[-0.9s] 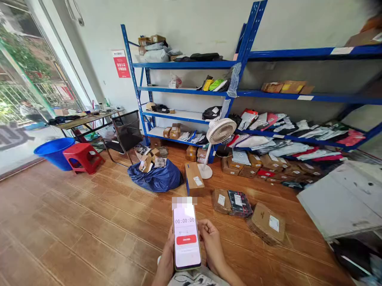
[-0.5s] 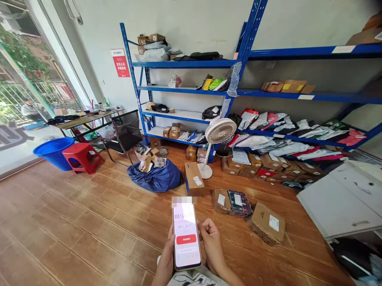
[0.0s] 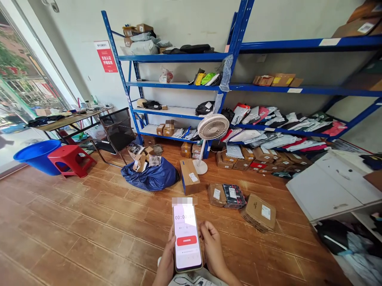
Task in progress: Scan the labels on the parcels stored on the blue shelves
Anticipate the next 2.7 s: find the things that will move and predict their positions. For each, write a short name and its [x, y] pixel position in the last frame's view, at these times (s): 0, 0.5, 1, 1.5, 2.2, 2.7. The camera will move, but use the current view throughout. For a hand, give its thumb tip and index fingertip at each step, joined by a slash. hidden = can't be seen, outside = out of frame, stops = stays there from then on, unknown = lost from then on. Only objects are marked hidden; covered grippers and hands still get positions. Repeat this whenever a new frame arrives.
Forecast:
smartphone: [202, 230] [221, 222] [293, 214] [332, 224] [345, 214] [331, 211]
right hand: [200, 219]/[203, 234] [232, 213]/[241, 227] [316, 213]/[296, 204] [354, 220]/[331, 214] [368, 228]/[372, 208] [346, 210]/[339, 199]

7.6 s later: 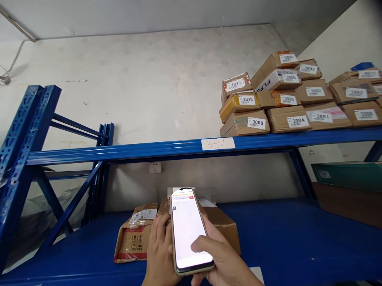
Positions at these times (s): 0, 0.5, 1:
smartphone: [190, 232] [193, 252] [191, 253]
cardboard box with yellow tape: [167, 218] [165, 240] [167, 225]
left hand: [183, 244]/[176, 218] [174, 201]/[171, 219] [175, 230]/[174, 214]
right hand: [190, 242]/[186, 206] [198, 232]/[194, 226] [199, 223]/[178, 230]

